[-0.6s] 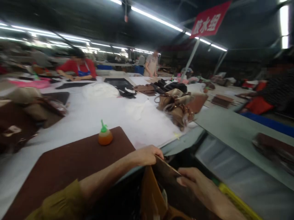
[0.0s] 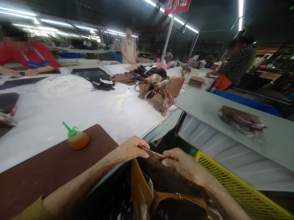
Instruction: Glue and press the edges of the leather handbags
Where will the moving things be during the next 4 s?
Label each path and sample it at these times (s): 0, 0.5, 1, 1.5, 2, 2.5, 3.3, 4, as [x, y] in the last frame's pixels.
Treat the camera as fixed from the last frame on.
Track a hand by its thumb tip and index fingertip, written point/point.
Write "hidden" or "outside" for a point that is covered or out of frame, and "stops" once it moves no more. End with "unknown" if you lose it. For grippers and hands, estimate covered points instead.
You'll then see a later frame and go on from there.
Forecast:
tan leather handbag: [161, 189] [156, 195] [150, 196] [152, 191] [160, 192] [163, 196] [168, 199] [161, 200]
left hand: [148, 156]/[149, 155] [146, 157]/[147, 158] [146, 158]/[147, 160] [143, 156]/[145, 155] [151, 152]/[150, 156] [148, 154]/[151, 153] [157, 162]/[160, 157] [158, 157]/[157, 160]
right hand: [166, 162]/[170, 169] [160, 163]/[166, 173] [151, 160]/[151, 168] [156, 157]/[158, 168] [162, 158]/[166, 168] [161, 155]/[160, 163] [167, 156]/[176, 166] [164, 156]/[169, 169]

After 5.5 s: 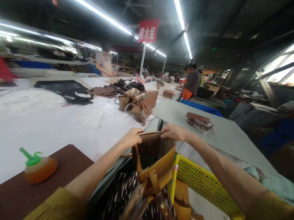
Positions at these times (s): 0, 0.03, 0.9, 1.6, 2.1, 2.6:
tan leather handbag: [154, 162] [156, 163] [144, 198] [144, 202] [140, 204] [141, 205]
left hand: [141, 146]/[147, 141] [139, 145]/[146, 141] [133, 175]/[133, 175] [133, 175]/[134, 175] [135, 179]/[132, 175] [130, 171]/[127, 180]
right hand: [162, 139]/[167, 142] [162, 140]/[167, 144] [153, 175]/[147, 174] [150, 170]/[151, 176] [141, 169]/[144, 177] [142, 171]/[149, 179]

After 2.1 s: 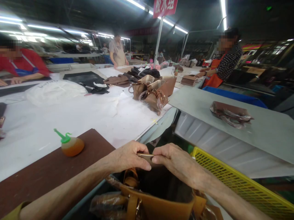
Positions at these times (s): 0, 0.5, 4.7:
left hand: [151, 169]/[147, 164] [146, 161]/[142, 168] [137, 151]/[124, 125]
right hand: [157, 160]/[161, 169] [158, 162]/[166, 171] unknown

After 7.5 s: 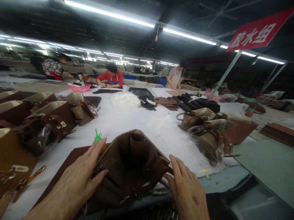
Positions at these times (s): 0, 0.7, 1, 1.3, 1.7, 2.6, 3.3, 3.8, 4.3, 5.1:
left hand: [104, 166]/[105, 139] [140, 150]/[142, 152] [142, 147]/[139, 151] [145, 147]/[137, 151] [142, 139]/[139, 144] [140, 138]/[139, 143] [139, 136]/[137, 139] stops
right hand: [167, 174]/[168, 158] [163, 159]/[164, 153] [160, 153]/[156, 154] [165, 153]/[168, 164] [166, 152]/[162, 153] [163, 147]/[163, 156] [163, 150]/[161, 160] [164, 151]/[160, 157] [163, 150]/[163, 159] [156, 147]/[155, 150]

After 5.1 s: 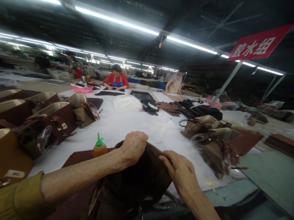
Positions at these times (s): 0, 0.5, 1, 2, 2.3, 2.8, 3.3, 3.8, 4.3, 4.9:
dark brown leather handbag: [133, 182] [133, 179] [139, 178] [143, 179] [142, 180] [145, 181] [150, 180] [151, 184] [149, 182] [145, 179]
left hand: [144, 144]/[142, 148] [141, 144]/[142, 145] [144, 152]/[142, 137] [148, 146]/[146, 152] [148, 147]/[147, 153] [149, 147]/[148, 153] [140, 157]/[144, 146] [146, 146]/[154, 143] [153, 147]/[157, 143] [154, 147]/[153, 152]
right hand: [163, 157]/[161, 160] [153, 145]/[152, 151] [161, 148]/[162, 156] [164, 150]/[166, 157] [158, 149]/[158, 152] [156, 146]/[155, 152] [163, 150]/[165, 156] [169, 154]/[168, 159] [167, 150]/[166, 156] [161, 147]/[160, 151]

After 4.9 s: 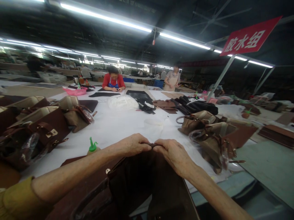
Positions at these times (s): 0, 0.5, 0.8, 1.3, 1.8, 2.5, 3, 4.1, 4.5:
dark brown leather handbag: [140, 185] [140, 184] [136, 185] [143, 185] [149, 185] [148, 186] [149, 182] [153, 181] [151, 183]
left hand: [149, 149]/[148, 154] [150, 147]/[144, 152] [149, 148]/[147, 152] [130, 177]/[134, 155] [130, 153]/[137, 154] [130, 156]/[141, 156] [147, 149]/[149, 148] [140, 152]/[145, 150] [140, 158]/[144, 165]
right hand: [156, 148]/[155, 152] [154, 147]/[154, 154] [151, 147]/[149, 147] [155, 144]/[157, 151] [166, 157]/[172, 166] [163, 152]/[173, 164] [160, 159]/[162, 161] [160, 159]/[161, 162] [159, 157]/[159, 159]

